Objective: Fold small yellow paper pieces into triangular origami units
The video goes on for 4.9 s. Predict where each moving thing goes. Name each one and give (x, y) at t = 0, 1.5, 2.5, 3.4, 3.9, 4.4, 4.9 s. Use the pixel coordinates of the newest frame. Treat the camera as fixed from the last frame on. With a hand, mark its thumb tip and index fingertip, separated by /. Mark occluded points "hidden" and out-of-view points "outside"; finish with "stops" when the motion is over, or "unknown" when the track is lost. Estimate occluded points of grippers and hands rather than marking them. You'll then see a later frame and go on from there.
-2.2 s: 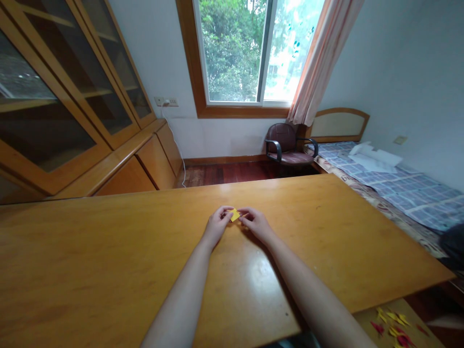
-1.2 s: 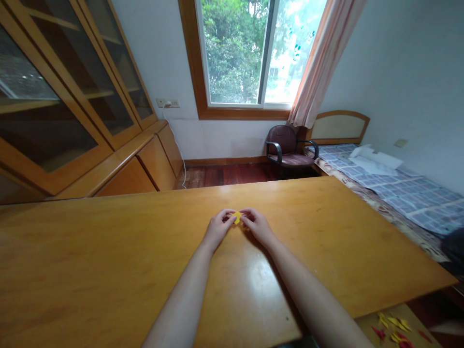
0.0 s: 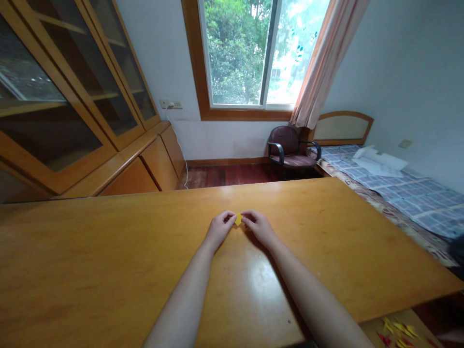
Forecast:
small folded yellow paper: (239, 219) (236, 233) (236, 234) (232, 230) stops
left hand: (235, 217)/(237, 219) (233, 230)/(235, 233) (233, 230)/(235, 229) (230, 226)/(231, 224) stops
right hand: (243, 219)/(240, 216) (241, 234)/(239, 230) (243, 235)/(240, 231) (239, 234)/(235, 230) (241, 234)/(238, 230) (243, 229)/(238, 227) (242, 234)/(238, 230)

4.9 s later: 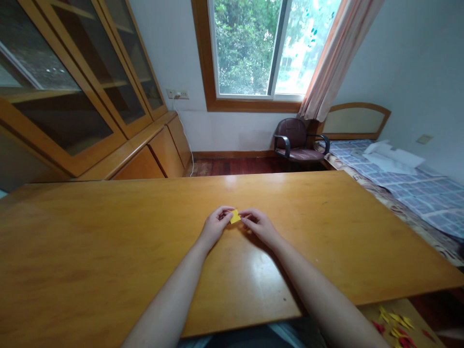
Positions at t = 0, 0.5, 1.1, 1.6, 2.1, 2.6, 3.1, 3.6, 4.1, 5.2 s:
small folded yellow paper: (235, 217) (237, 218) (237, 219) (238, 222) (239, 223) (240, 222) (240, 220) (239, 222) (238, 221) (236, 226)
left hand: (233, 214)/(234, 211) (234, 217)/(235, 211) (235, 217)/(236, 217) (236, 219)/(236, 222) stops

